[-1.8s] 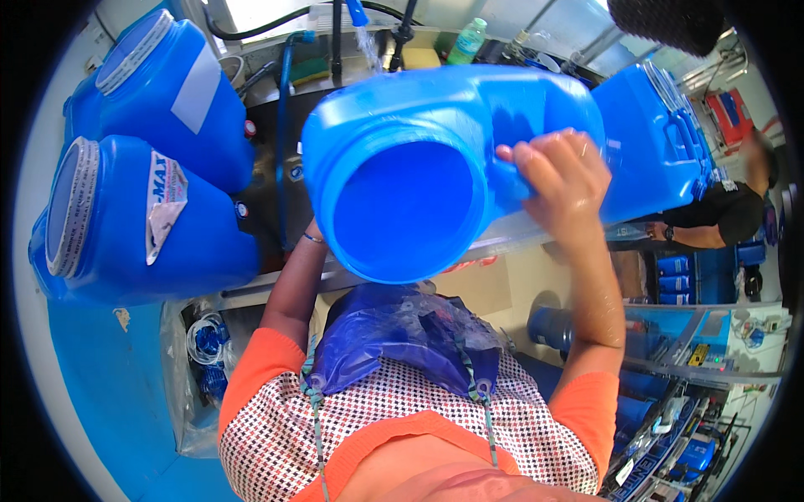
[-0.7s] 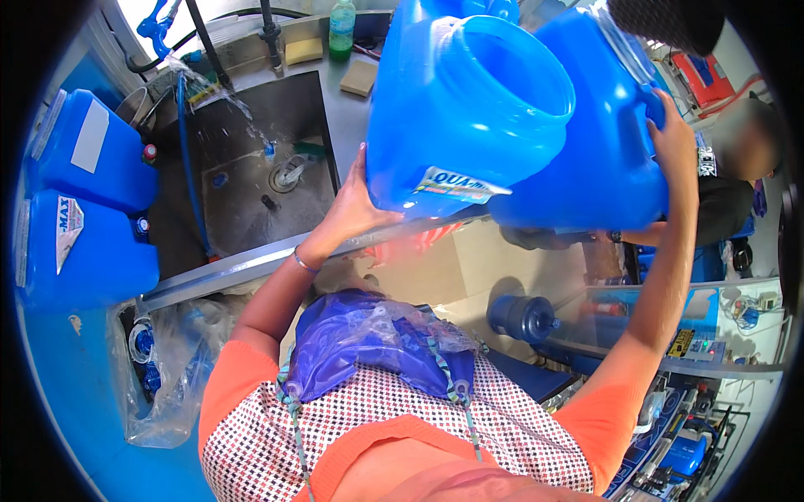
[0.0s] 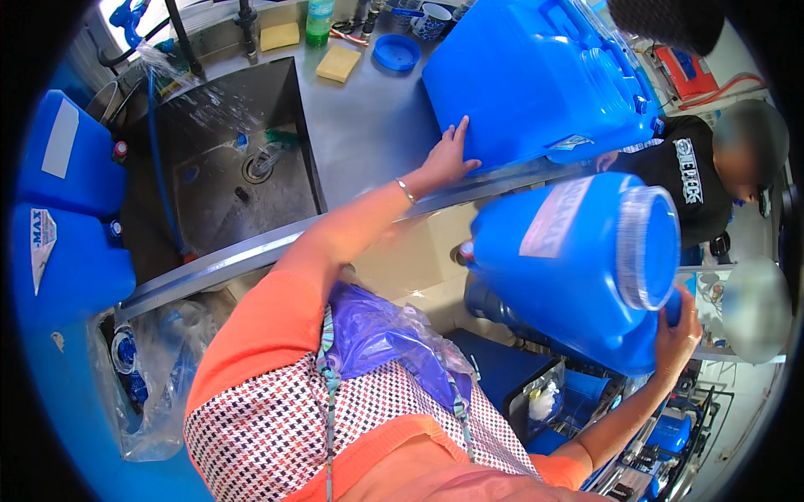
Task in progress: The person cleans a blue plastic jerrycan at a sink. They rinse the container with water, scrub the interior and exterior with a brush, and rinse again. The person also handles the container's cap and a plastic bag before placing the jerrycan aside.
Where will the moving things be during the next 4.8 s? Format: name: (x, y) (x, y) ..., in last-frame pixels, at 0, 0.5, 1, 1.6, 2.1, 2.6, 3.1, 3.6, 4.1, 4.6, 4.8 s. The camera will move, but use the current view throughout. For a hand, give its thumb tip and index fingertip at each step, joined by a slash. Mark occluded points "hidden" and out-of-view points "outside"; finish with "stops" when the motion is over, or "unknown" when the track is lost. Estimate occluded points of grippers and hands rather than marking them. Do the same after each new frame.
open blue jerrycan: (534, 88) (412, 26) stops
blue jerrycan with sealed lid: (575, 266) (279, 116) (187, 171) (181, 173) (169, 169) (131, 160) (171, 174) (179, 166) (185, 155) (182, 157) (178, 155)
green dish soap bottle: (319, 21) (319, 21) (319, 21) (324, 35) (268, 30) (292, 29) (291, 31) (285, 34) (323, 20) stops
small blue screw cap: hidden hidden (204, 208) (183, 240) hidden hidden hidden hidden hidden hidden hidden
left hand: (477, 162)/(462, 118) (186, 115)/(175, 89) (178, 141)/(177, 138) (170, 159)/(158, 163) (147, 154)/(140, 159) (165, 0)/outside (141, 158)/(128, 155) (160, 156)/(152, 169) (181, 139)/(170, 149) (176, 139)/(167, 155) (164, 129)/(165, 155)
right hand: (666, 311)/(678, 288) (425, 109)/(438, 78) (185, 152)/(190, 145) (322, 51)/(354, 44) (301, 28)/(285, 20) (317, 26)/(319, 24) (321, 42)/(326, 33) (321, 41)/(326, 32) (326, 32)/(346, 24) (302, 55)/(321, 59) (296, 58)/(306, 64)

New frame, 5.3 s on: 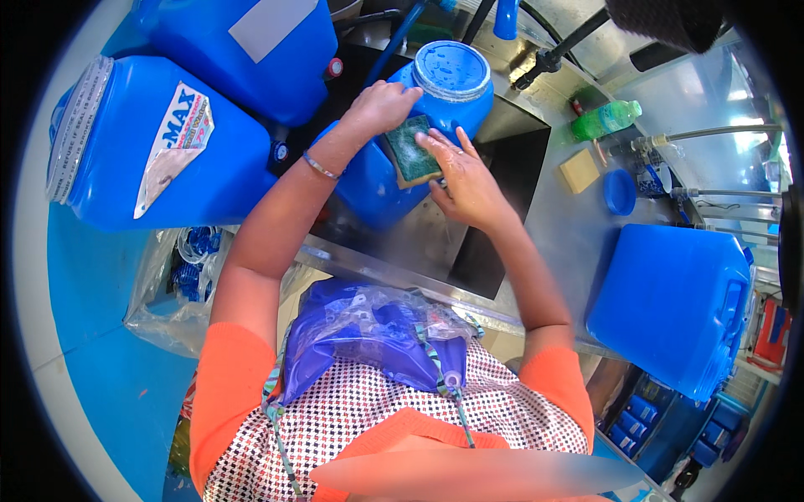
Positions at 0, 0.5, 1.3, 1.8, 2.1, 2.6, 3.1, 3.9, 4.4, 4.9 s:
blue jerrycan with sealed lid: (402, 138) (394, 144) (372, 127) (381, 135) (385, 131) (397, 134) (415, 165) (399, 183) (375, 158) (377, 156)
yellow sponge with green scouring pad: (412, 151) (410, 161) (447, 103) (433, 189) (391, 155) (430, 121) (472, 75) (460, 122) (454, 141) (429, 215)
left hand: (408, 99)/(409, 92) (432, 113)/(411, 96) (357, 91)/(344, 102) (361, 92)/(343, 102) (364, 93)/(344, 96) (395, 88)/(369, 98) (436, 157)/(411, 144) (440, 113)/(429, 63) (364, 77)/(349, 92) (358, 79)/(343, 94)
right hand: (431, 179)/(416, 153) (411, 173)/(398, 147) (449, 113)/(452, 109) (426, 181)/(431, 173) (397, 169)/(408, 156) (425, 140)/(433, 127) (474, 71)/(476, 65) (413, 159)/(404, 154) (447, 145)/(451, 143) (422, 193)/(423, 189)

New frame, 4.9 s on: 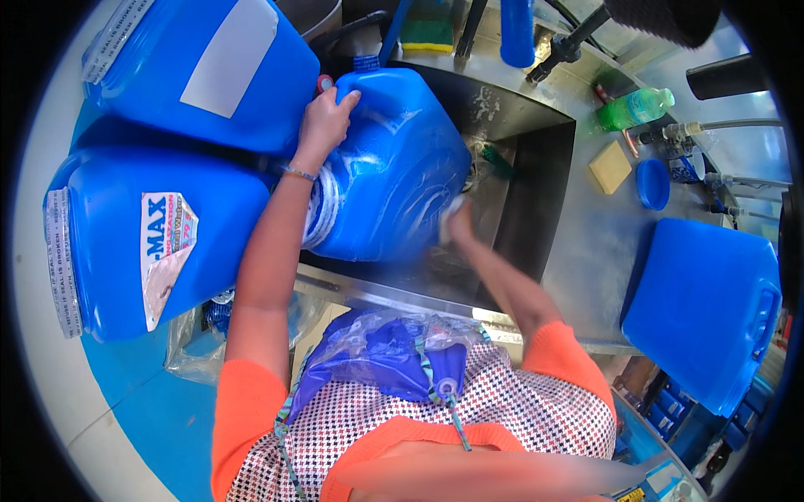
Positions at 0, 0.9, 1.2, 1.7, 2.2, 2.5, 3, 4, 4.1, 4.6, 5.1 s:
blue jerrycan with sealed lid: (387, 167) (393, 200) (397, 198) (393, 181) (403, 182) (394, 178) (395, 196) (408, 203) (408, 204) (415, 207) (407, 208)
yellow sponge with green scouring pad: (451, 218) (417, 111) (456, 100) (488, 149) (488, 165) (488, 177) (559, 85) stops
small scissors: hidden hidden hidden hidden hidden hidden hidden hidden hidden (524, 195) (495, 189)
small blue screw cap: (366, 63) (440, 105) (470, 126) (433, 92) (469, 113) (426, 82) (467, 131) (492, 150) (493, 149) (516, 157) (516, 161)
left hand: (357, 90)/(345, 105) (416, 141)/(403, 126) (429, 177)/(415, 151) (405, 142)/(387, 126) (429, 159)/(412, 134) (406, 125)/(381, 108) (425, 173)/(407, 141) (441, 192)/(431, 155) (442, 191)/(432, 155) (480, 177)/(475, 128) (471, 173)/(465, 151)
right hand: (442, 196)/(444, 192) (417, 124)/(421, 105) (471, 110)/(462, 95) (483, 149)/(479, 143) (474, 145)/(460, 145) (490, 154)/(478, 165) (611, 143)/(613, 145) (632, 123)/(636, 128) (636, 126)/(640, 132) (539, 206)/(545, 199) (502, 205)/(502, 168)

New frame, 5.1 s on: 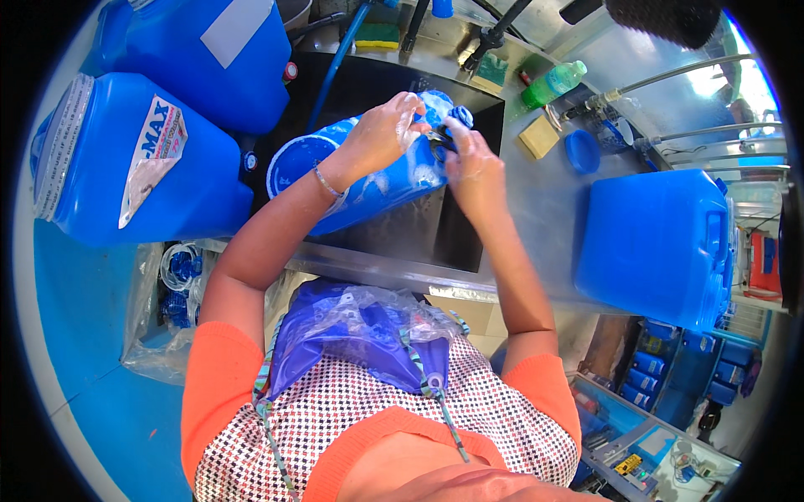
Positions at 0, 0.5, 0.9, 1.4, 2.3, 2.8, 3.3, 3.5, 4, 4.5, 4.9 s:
blue jerrycan with sealed lid: (368, 166) (364, 164) (362, 163) (360, 167) (346, 164) (348, 165) (347, 167) (351, 165) (344, 152) (353, 156) (352, 157)
small scissors: (445, 141) (482, 135) (463, 131) (510, 180) (499, 199) stops
small blue screw cap: (460, 118) (445, 120) (437, 114) (445, 137) (432, 164) (437, 169) (435, 181) (441, 174) (424, 116) (432, 108) (430, 112)
left hand: (423, 131)/(417, 114) (409, 146)/(398, 106) (402, 143)/(393, 107) (403, 161)/(401, 126) (382, 173)/(394, 138) (385, 174)/(385, 150) (383, 180)/(384, 155) (389, 177)/(389, 153) (382, 136)/(373, 110) (392, 137)/(376, 109) (396, 140)/(381, 114)
right hand: (451, 156)/(450, 121) (478, 149)/(481, 124) (465, 145)/(465, 130) (511, 186)/(513, 187) (449, 156)/(448, 149) (448, 158)/(445, 159) (442, 167)/(441, 168) (448, 158)/(447, 162) (454, 163)/(464, 152) (433, 122)/(421, 100) (424, 117)/(426, 102)

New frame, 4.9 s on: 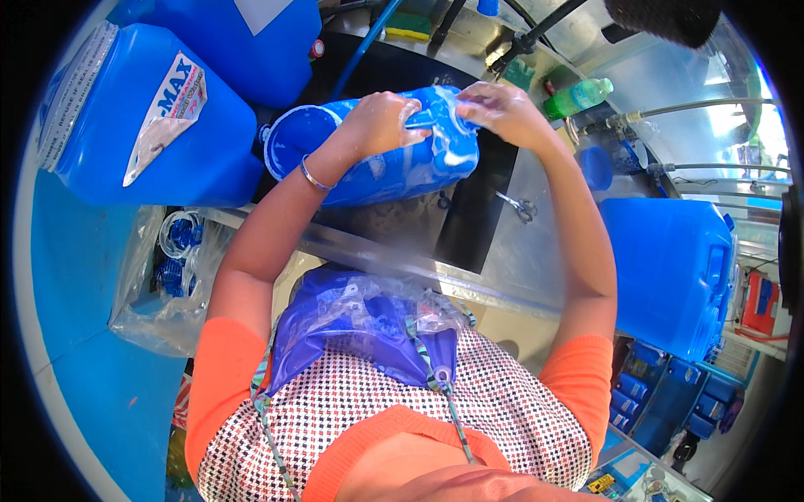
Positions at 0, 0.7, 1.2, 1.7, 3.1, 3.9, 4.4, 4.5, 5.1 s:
blue jerrycan with sealed lid: (374, 148) (376, 146) (390, 151) (397, 163) (400, 152) stops
small blue screw cap: (465, 110) (406, 82) (436, 112) (443, 134) (435, 104) (444, 102) (450, 103) (452, 104) (448, 99)
red and white toothbrush: (573, 132) (573, 132) (567, 127) (564, 124) (470, 109) (492, 105) stops
left hand: (426, 135)/(413, 107) (418, 89)/(410, 72) (443, 120)/(434, 108) (448, 141)/(453, 127) (439, 111)/(443, 96) (447, 114)/(441, 100) (448, 111)/(446, 100) stops
right hand: (459, 115)/(461, 100) (436, 44)/(463, 35) outside/(507, 10) (568, 120)/(570, 114) (497, 120)/(493, 116) (504, 118)/(498, 114) stops

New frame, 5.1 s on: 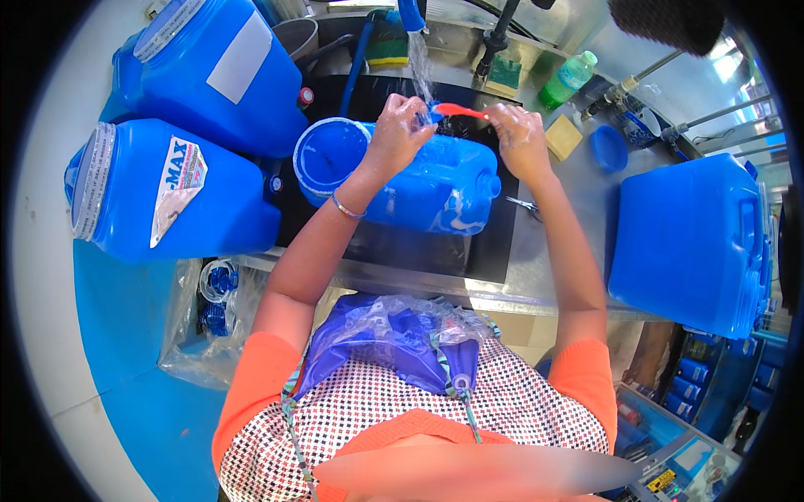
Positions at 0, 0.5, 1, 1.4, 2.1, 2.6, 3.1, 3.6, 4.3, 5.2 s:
blue jerrycan with sealed lid: (402, 177) (402, 177) (402, 177) (402, 177) (402, 177) (402, 177) (402, 177) (402, 177) (383, 172) (372, 169)
small blue screw cap: (430, 117) (431, 120) (418, 118) (423, 118) (438, 127) (420, 115) (427, 118) (431, 122) (371, 100) (363, 111)
red and white toothbrush: (471, 113) (467, 118) (480, 101) (448, 134) (449, 102) (450, 105) (447, 100) (461, 110) (481, 140) (461, 145)
left hand: (433, 126)/(426, 113) (442, 129)/(430, 114) (432, 129)/(419, 112) (433, 131)/(424, 99) (442, 143)/(443, 109) (431, 129)/(424, 99) (434, 132)/(428, 101) (438, 134)/(431, 104) (399, 113)/(393, 109) (404, 126)/(377, 125)
right hand: (490, 121)/(487, 116) (488, 125)/(486, 121) (493, 112)/(493, 107) (465, 145)/(458, 140) (468, 102)/(467, 97) (475, 110)/(469, 107) (469, 97)/(469, 94) (475, 113)/(473, 110) (491, 154)/(489, 144) (469, 162)/(469, 153)

